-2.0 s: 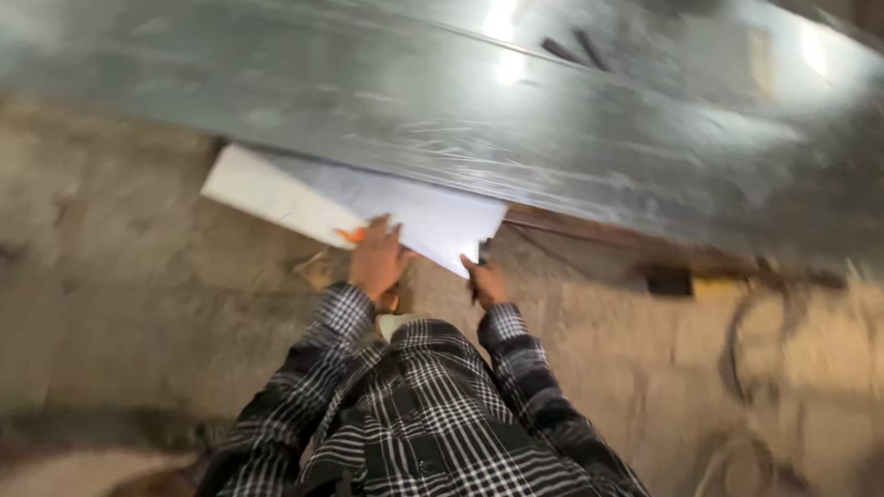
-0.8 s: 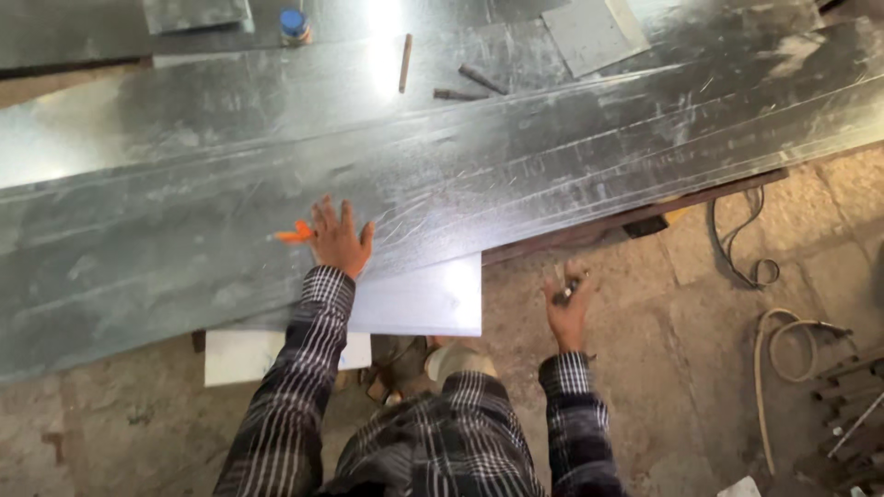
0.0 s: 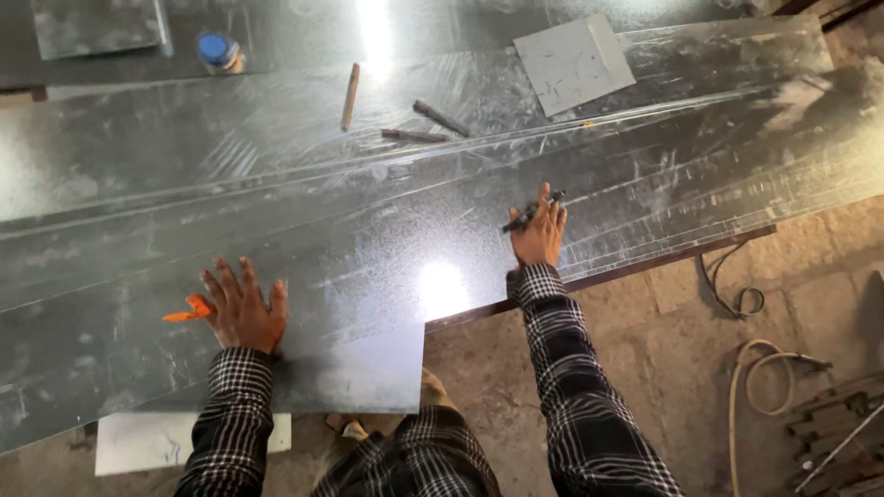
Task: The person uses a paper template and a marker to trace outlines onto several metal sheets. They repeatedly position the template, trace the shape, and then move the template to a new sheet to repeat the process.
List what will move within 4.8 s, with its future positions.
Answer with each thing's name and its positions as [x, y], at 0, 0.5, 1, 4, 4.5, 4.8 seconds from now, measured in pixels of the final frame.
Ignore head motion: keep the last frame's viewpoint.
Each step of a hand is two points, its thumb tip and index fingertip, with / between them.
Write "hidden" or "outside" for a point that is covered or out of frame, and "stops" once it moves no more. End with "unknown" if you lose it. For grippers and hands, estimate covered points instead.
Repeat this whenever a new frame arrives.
black marker pen: [533, 213] [526, 241] [511, 254] [636, 22] [619, 19] [616, 30]
small rectangular metal template: [573, 64] [573, 64] [573, 64] [573, 64] [550, 70] [543, 86]
long galvanized metal sheet: [428, 262] [371, 270] [334, 247] [423, 223] stops
left hand: [279, 285]/[243, 258] [167, 357]/[129, 390] [86, 344]/[89, 355] unknown
right hand: [513, 211]/[546, 186] [497, 248]/[532, 216] [502, 248]/[495, 245] [607, 23]/[640, 20] [582, 29]/[619, 17] [585, 35]/[624, 22]

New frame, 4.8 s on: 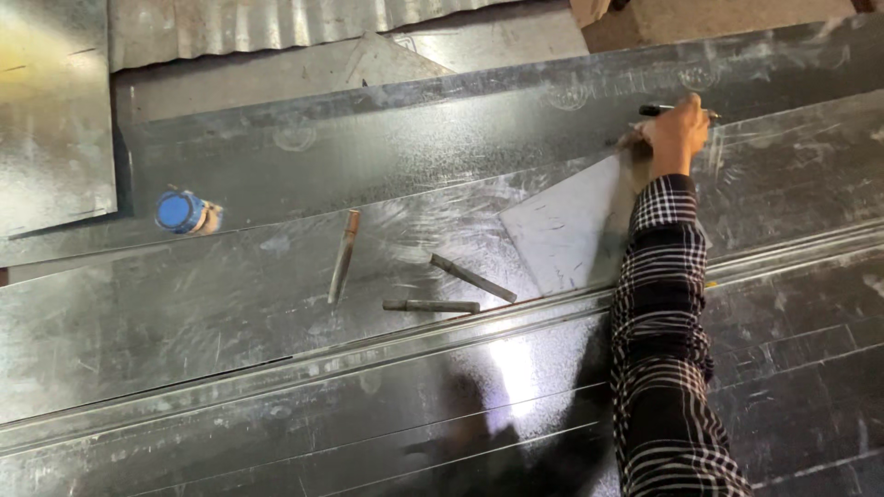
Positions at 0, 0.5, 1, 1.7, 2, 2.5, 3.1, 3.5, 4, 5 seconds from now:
black marker pen: [677, 110] [686, 116] [693, 131] [644, 159] [709, 147] [710, 367] outside outside outside outside
small rectangular metal template: [597, 224] [598, 214] [660, 184] [644, 193] [682, 194] [416, 451] hidden outside outside outside
right hand: [637, 125]/[685, 99] [644, 126]/[679, 112] [632, 157]/[684, 127] [640, 163]/[651, 145] [692, 132]/[715, 130] [726, 338]/[666, 340] outside outside outside outside

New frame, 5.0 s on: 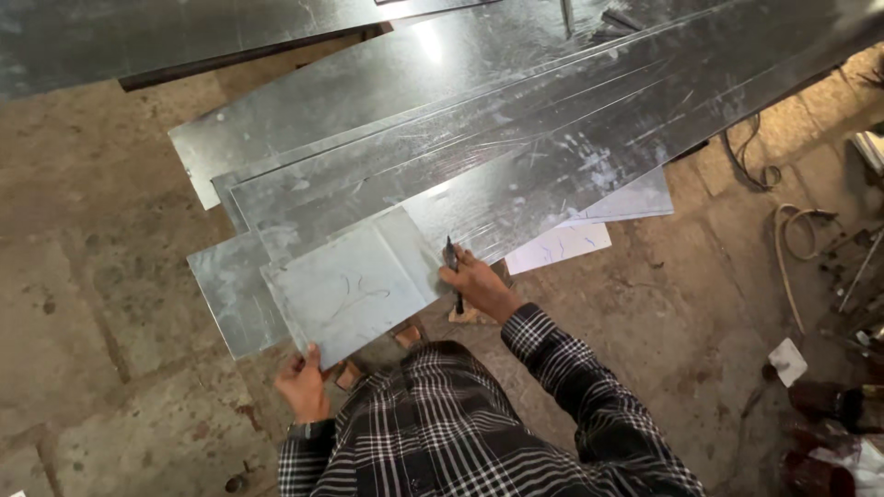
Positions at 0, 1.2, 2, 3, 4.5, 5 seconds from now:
black marker pen: [453, 272] [640, 15] outside [463, 387] [512, 199] [507, 208]
small rectangular metal template: [355, 284] hidden hidden hidden [409, 248] [431, 242]
small bottle with blue cap: outside outside outside [515, 483] hidden hidden
rusty flat metal chisel: [568, 17] [568, 17] outside [474, 479] hidden hidden
pair of dark metal chisels: [619, 21] [619, 21] outside [466, 397] hidden hidden
left hand: [313, 343]/[315, 352] [554, 42]/[532, 37] outside [485, 460]/[483, 469] [395, 308]/[359, 293] [409, 303]/[392, 297]
right hand: [457, 275]/[451, 271] [611, 38]/[637, 4] outside [476, 390]/[450, 384] [504, 200]/[497, 186] [511, 223]/[508, 195]

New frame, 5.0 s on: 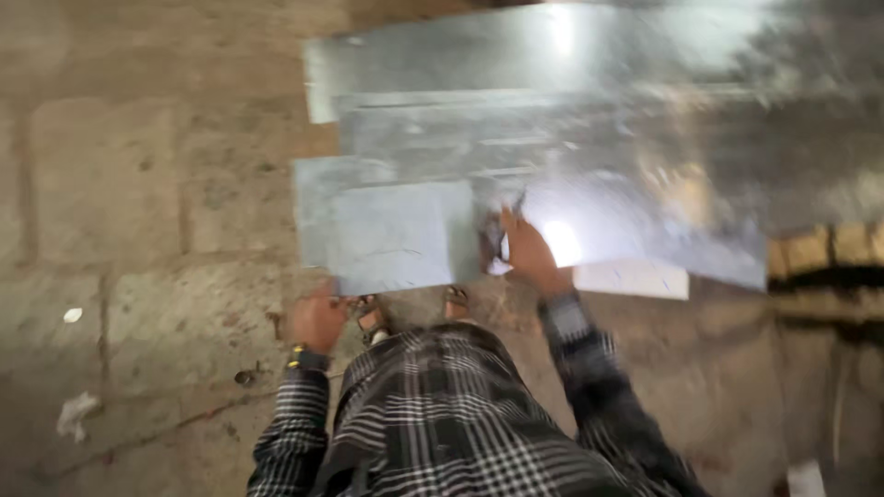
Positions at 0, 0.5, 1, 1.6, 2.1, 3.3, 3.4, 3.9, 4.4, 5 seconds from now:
black marker pen: [506, 228] [490, 278] [487, 280] [489, 283] [489, 282] [527, 245] [523, 228] [507, 207] [508, 214] [496, 207]
left hand: [353, 298]/[337, 285] [353, 308]/[339, 290] [344, 307]/[337, 296] [343, 310]/[333, 306] [344, 309]/[333, 302] [376, 294]/[341, 266] [410, 284]/[385, 240] [438, 278]/[435, 228] [434, 277]/[434, 225] [427, 277]/[438, 224]
right hand: [504, 245]/[511, 212] [476, 293]/[485, 275] [471, 295]/[484, 282] [479, 296]/[485, 286] [479, 296]/[483, 280] [515, 251]/[511, 233] [520, 223]/[513, 215] [489, 203]/[493, 199] [492, 210]/[494, 205] [480, 202]/[487, 204]

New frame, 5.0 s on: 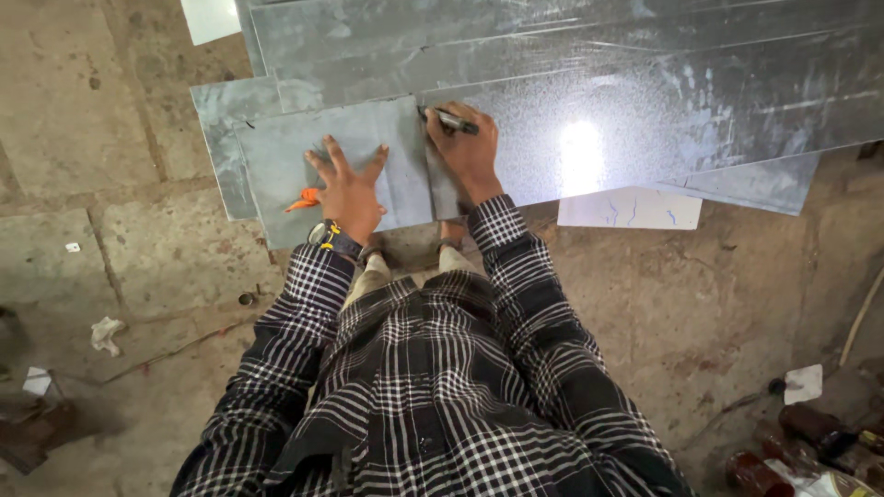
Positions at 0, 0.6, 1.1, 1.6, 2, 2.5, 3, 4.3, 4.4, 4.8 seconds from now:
black marker pen: [450, 120] [452, 121] [437, 137] [437, 139] [437, 148] [429, 144] [438, 127] [461, 227] stops
small rectangular metal template: [337, 171] [339, 173] [318, 185] [309, 183] [309, 184] [308, 187] [310, 185] [321, 183] stops
left hand: [381, 212]/[385, 148] [383, 214]/[384, 150] [391, 219]/[397, 148] [387, 215]/[395, 145] [389, 216]/[396, 145] [387, 213]/[394, 144] [393, 214]/[398, 145] stops
right hand: [429, 115]/[439, 117] [437, 119]/[437, 110] [421, 132]/[423, 121] [416, 137]/[419, 131] [417, 141]/[422, 135] [411, 139]/[414, 129] [416, 116]/[419, 114] [440, 220]/[444, 212] stops

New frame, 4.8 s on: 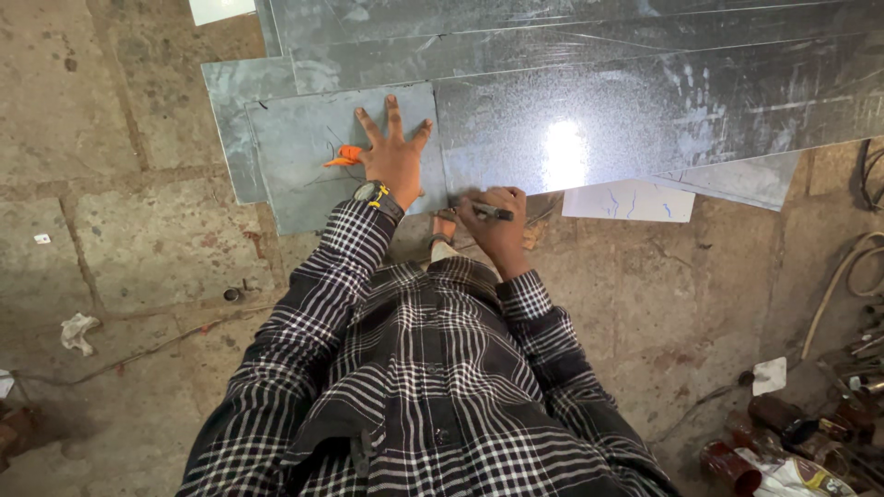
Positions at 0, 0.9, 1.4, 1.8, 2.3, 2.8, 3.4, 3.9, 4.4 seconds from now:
black marker pen: [483, 210] [485, 201] [483, 202] [497, 193] [522, 195] [586, 181] [590, 168] stops
small rectangular metal template: [348, 156] [351, 154] [353, 156] [350, 154] [413, 104] stops
pale angular metal sheet: [746, 181] [746, 181] [746, 181] [746, 181] [746, 181] [746, 181] [754, 150] [741, 154] [732, 162]
left hand: [417, 192]/[429, 122] [418, 192]/[431, 122] [418, 184]/[434, 122] [420, 188]/[432, 120] [532, 190]/[529, 192] [597, 183]/[590, 197] [603, 175]/[595, 181] stops
right hand: [464, 199]/[470, 199] [466, 193]/[474, 193] [465, 191]/[471, 191] [479, 184]/[488, 173] [597, 198]/[607, 179] [702, 139]/[742, 131] [684, 123]/[731, 105] [700, 114]/[740, 101] [668, 133]/[706, 117]

